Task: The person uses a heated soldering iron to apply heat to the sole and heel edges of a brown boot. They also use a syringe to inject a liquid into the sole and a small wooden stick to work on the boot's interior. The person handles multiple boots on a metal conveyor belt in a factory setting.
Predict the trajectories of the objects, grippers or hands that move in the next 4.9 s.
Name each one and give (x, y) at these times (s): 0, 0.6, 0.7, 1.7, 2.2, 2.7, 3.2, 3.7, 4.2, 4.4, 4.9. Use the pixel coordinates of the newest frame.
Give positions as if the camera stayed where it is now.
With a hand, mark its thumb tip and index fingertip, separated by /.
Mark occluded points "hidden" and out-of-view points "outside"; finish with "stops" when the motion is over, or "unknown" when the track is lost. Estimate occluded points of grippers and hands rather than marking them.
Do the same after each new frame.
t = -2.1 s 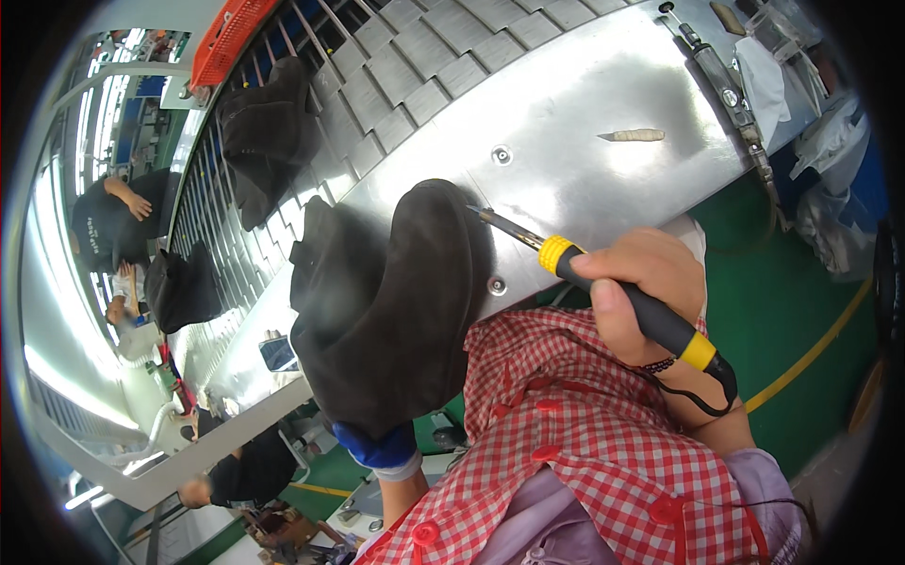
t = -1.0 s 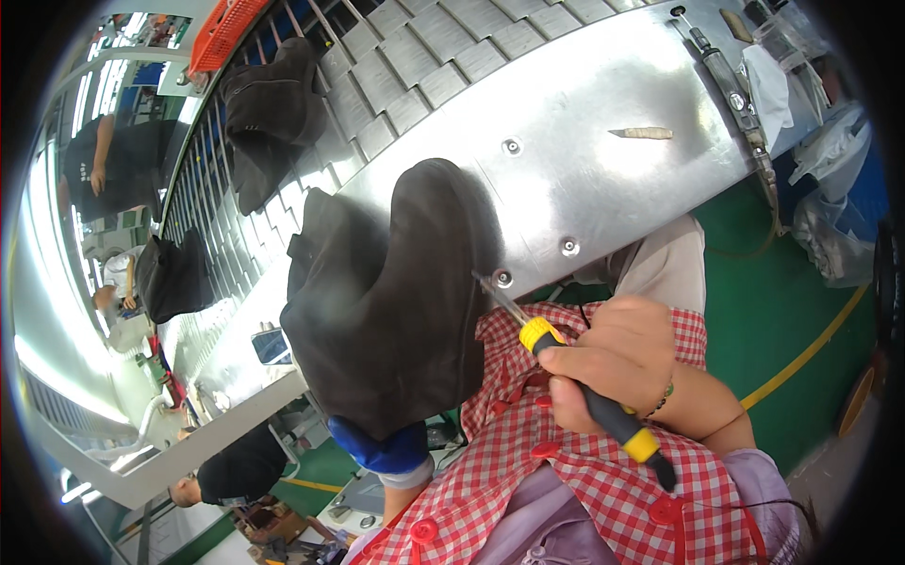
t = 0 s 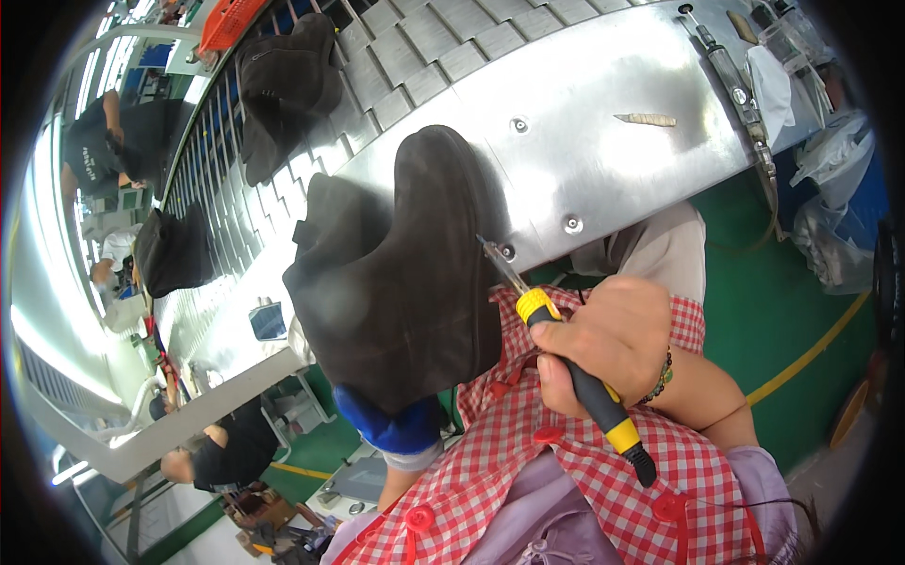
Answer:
yellow and black soldering iron: (554, 333) (575, 432) (589, 436) (664, 107) (752, 208) (752, 228) (744, 134) (692, 144) (658, 143) (656, 142) (661, 151)
dark brown suede boot: (403, 282) (413, 282) (414, 282) (421, 203) (454, 275) (468, 274) (456, 254) (299, 275) outside outside outside
left hand: (345, 395)/(337, 346) (360, 370)/(346, 329) (356, 370)/(343, 327) (388, 242)/(362, 224) unknown
right hand: (550, 353)/(549, 333) (574, 446)/(571, 435) (587, 447)/(583, 436) (537, 198)/(641, 97) (635, 319)/(723, 269) (646, 334)/(728, 278) (658, 222)/(720, 142) (625, 179)/(667, 164) (624, 174)/(640, 165) stops

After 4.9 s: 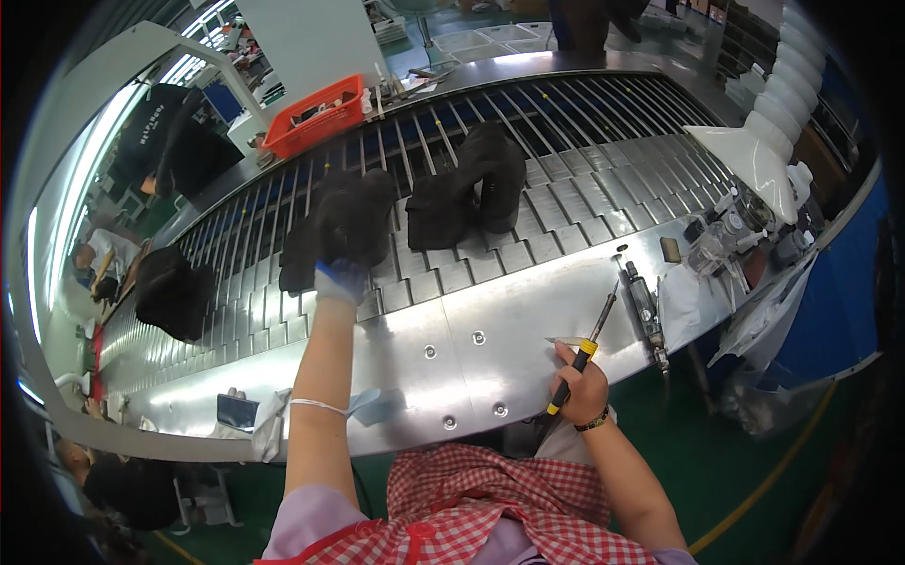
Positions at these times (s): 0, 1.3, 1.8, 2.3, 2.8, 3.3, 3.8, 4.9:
yellow and black soldering iron: (583, 356) (580, 349) (579, 342) (578, 343) (577, 343) (571, 346) (569, 354) (540, 458)
dark brown suede boot: (339, 226) (241, 230) (211, 439) (168, 561) (293, 513) (332, 415) (363, 381) (317, 435)
left hand: (325, 252)/(341, 248) (162, 101)/(191, 99) (198, 271)/(208, 234) (189, 411)/(169, 372) (349, 486)/(343, 440) (296, 359)/(290, 330) (262, 294)/(299, 279) (232, 414)/(271, 390)
right hand: (557, 375)/(563, 371) (560, 366)/(564, 362) (559, 367)/(561, 359) (559, 365)/(560, 355) (561, 366)/(556, 351) (556, 375)/(553, 361) (551, 378)/(552, 372) (586, 536)/(561, 453)

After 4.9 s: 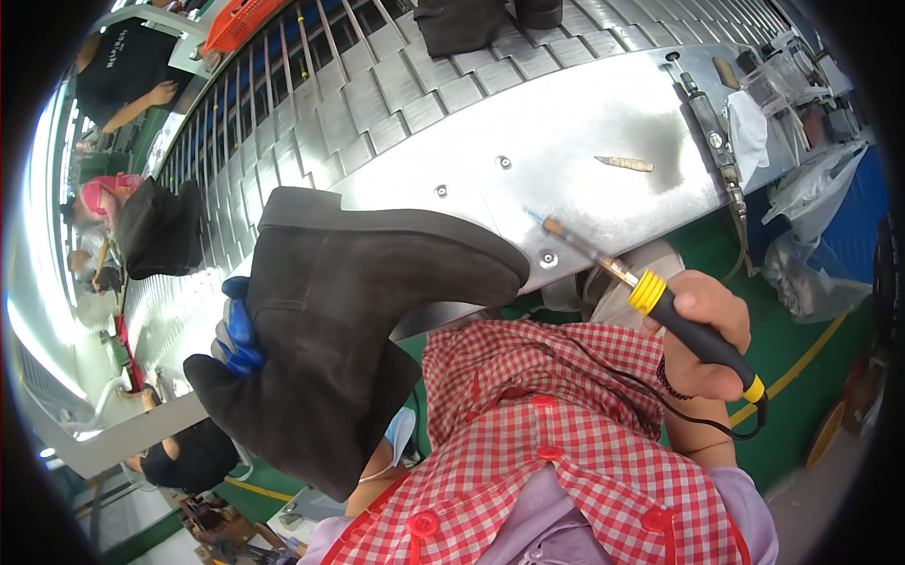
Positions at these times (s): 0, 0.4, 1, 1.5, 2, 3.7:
yellow and black soldering iron: (662, 304) (596, 306) (587, 295) (624, 336) (581, 303) (559, 314)
dark brown suede boot: (339, 318) (321, 327) (319, 326) (328, 332) (325, 333) (322, 265)
left hand: (221, 330)/(264, 275) (187, 403)/(208, 313) (194, 390)/(214, 310) (194, 372)/(220, 303) (199, 370)/(224, 313) (192, 260)/(185, 222)
right hand: (724, 421)/(688, 297) (631, 330)/(609, 298) (609, 306)/(598, 290) (643, 345)/(635, 329) (599, 317)/(589, 297) (553, 321)/(559, 305)

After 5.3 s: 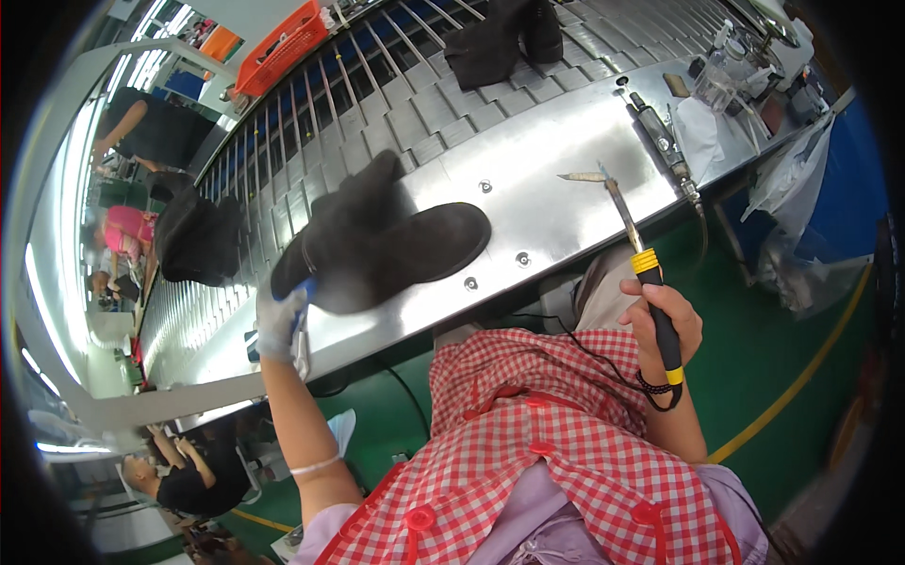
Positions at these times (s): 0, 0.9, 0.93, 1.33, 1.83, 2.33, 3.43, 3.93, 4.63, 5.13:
yellow and black soldering iron: (651, 280) (594, 248) (597, 248) (601, 250) (513, 260) (477, 248) (493, 277) (480, 293) (470, 293) (438, 282)
dark brown suede boot: (375, 243) (399, 288) (399, 286) (404, 303) (400, 315) (404, 316) (403, 319) (396, 317) (374, 313) (374, 315)
left hand: (303, 291)/(296, 265) (353, 349)/(336, 319) (348, 346)/(334, 319) (366, 390)/(351, 360) (380, 410)/(360, 387) (378, 419)/(364, 393) (377, 422)/(362, 397) (365, 420)/(357, 390) (341, 383)/(337, 358) (338, 385)/(337, 362)
right hand: (632, 311)/(650, 283) (576, 275)/(588, 253) (579, 276)/(592, 252) (602, 305)/(604, 254) (512, 292)/(509, 263) (483, 278)/(475, 250) (500, 312)/(482, 281) (484, 319)/(467, 295) (469, 312)/(461, 296) (438, 299)/(429, 284)

